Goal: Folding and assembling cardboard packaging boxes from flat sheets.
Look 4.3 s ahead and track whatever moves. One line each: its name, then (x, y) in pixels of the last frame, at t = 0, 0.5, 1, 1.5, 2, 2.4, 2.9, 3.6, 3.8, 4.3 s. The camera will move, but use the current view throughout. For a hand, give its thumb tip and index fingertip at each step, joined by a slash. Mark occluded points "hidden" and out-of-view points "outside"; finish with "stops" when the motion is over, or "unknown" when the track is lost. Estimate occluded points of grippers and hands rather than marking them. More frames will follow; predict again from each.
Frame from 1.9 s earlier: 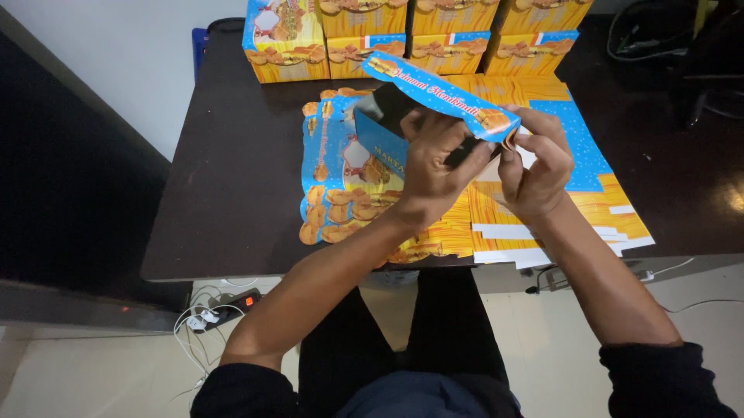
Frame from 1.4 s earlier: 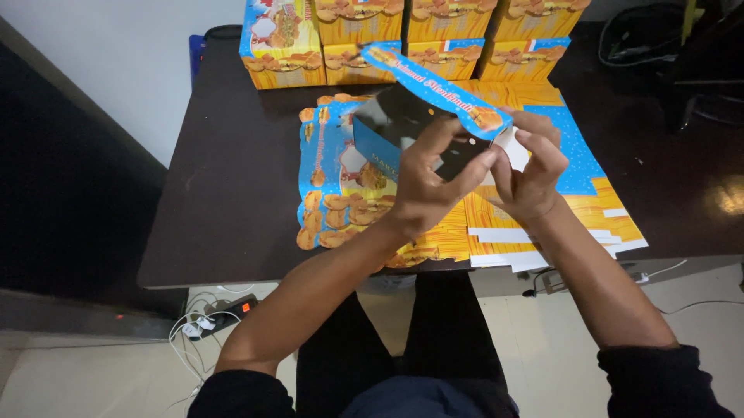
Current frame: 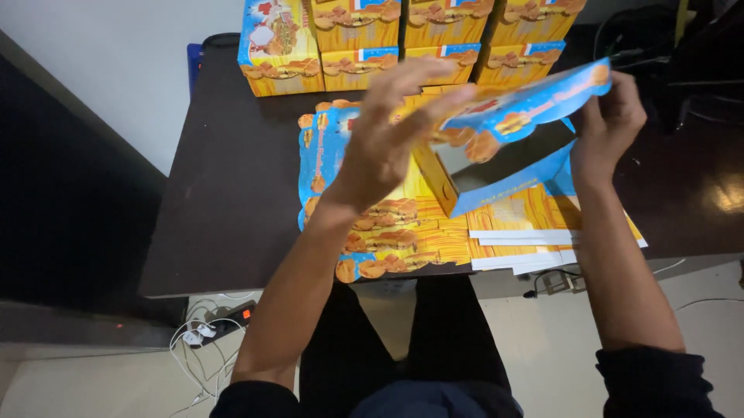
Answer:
blue and yellow martabak box: (506, 145) (506, 142) (480, 135) (468, 115) (455, 107) stops
left hand: (436, 110)/(467, 87) (479, 184)/(488, 92) (435, 118)/(463, 93) (462, 150)/(475, 113) (469, 148)/(456, 154) (464, 138)/(469, 123) (463, 142)/(470, 127) (470, 148)/(472, 138) (463, 144)/(467, 130) (458, 139)/(457, 129)
right hand: (588, 82)/(592, 81) (602, 89)/(616, 86) (498, 143)/(507, 159) (500, 138)/(505, 142) (496, 126)/(506, 126) (488, 133)/(488, 131) (472, 142)/(487, 143) (471, 144)/(488, 149) (470, 139)/(487, 145) (460, 146)/(475, 147)

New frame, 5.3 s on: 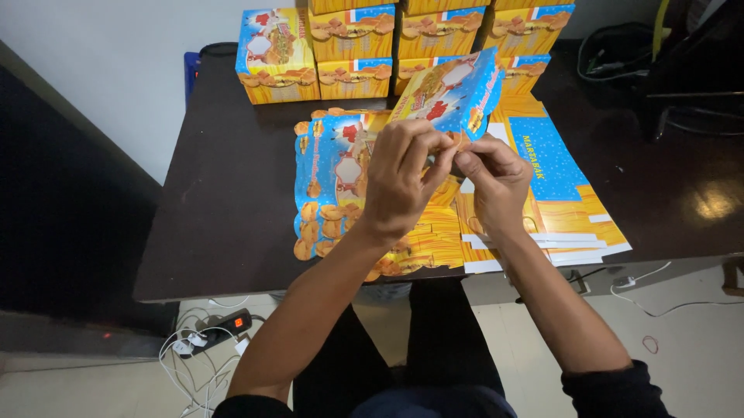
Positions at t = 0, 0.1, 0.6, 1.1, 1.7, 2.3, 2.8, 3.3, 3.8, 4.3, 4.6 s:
left hand: (455, 145)/(450, 139) (454, 144)/(448, 140) (457, 145)/(451, 142) (459, 146)/(451, 142) (454, 145)/(448, 142) (456, 140)/(449, 137) (463, 147)/(463, 137) (462, 147)/(464, 137) (464, 148)/(466, 139) (456, 148)/(458, 134) (465, 152)/(459, 150)
right hand: (454, 153)/(461, 152) (454, 153)/(460, 152) (456, 155)/(468, 151) (457, 155)/(469, 150) (454, 153)/(454, 161) (459, 151)/(453, 158) (464, 145)/(464, 155) (469, 144)/(477, 145) (472, 145)/(475, 146) (460, 150)/(465, 153) (462, 151)/(466, 153)

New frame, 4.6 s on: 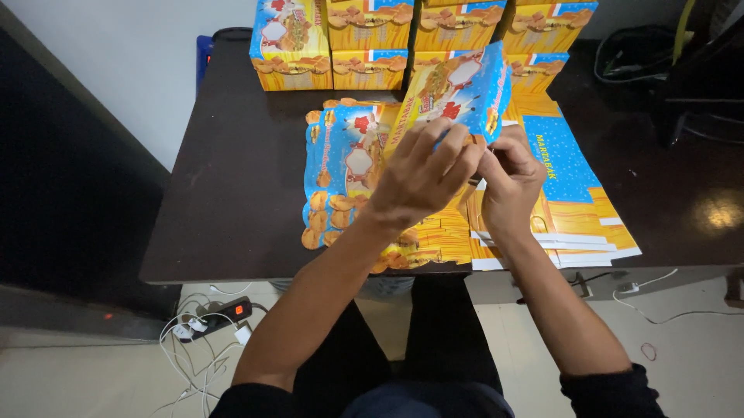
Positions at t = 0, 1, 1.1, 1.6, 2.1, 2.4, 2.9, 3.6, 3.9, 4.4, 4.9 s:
blue and yellow martabak box: (445, 114) (448, 121) (450, 122) (454, 118) (443, 134) (435, 134) (437, 132) (429, 129) stops
left hand: (482, 147)/(476, 144) (494, 162)/(496, 119) (494, 165)/(496, 120) (486, 157)/(487, 119) (384, 107)/(392, 81) (368, 102)/(367, 62) (378, 103)/(372, 71) (363, 98)/(355, 74) (357, 98)/(352, 70) (335, 98)/(340, 71) (357, 88)/(370, 71)
right hand: (476, 146)/(480, 148) (479, 158)/(476, 160) (479, 161)/(476, 162) (489, 151)/(489, 144) (494, 119)/(511, 69) (475, 120)/(470, 113) (497, 108)/(491, 110) (494, 110)/(480, 94) (492, 110)/(475, 88) (526, 104)/(499, 66) (495, 139)/(480, 87)

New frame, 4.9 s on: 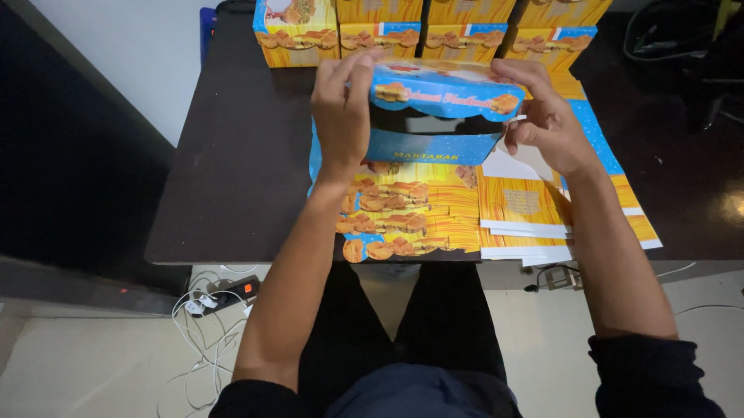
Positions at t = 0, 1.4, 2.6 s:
blue and yellow martabak box: (439, 114) (432, 93) (449, 91)
left hand: (363, 70)/(378, 51) (394, 96)/(383, 77) (438, 128)/(376, 29)
right hand: (510, 127)/(495, 69) (482, 129)/(475, 80) (506, 99)/(500, 74)

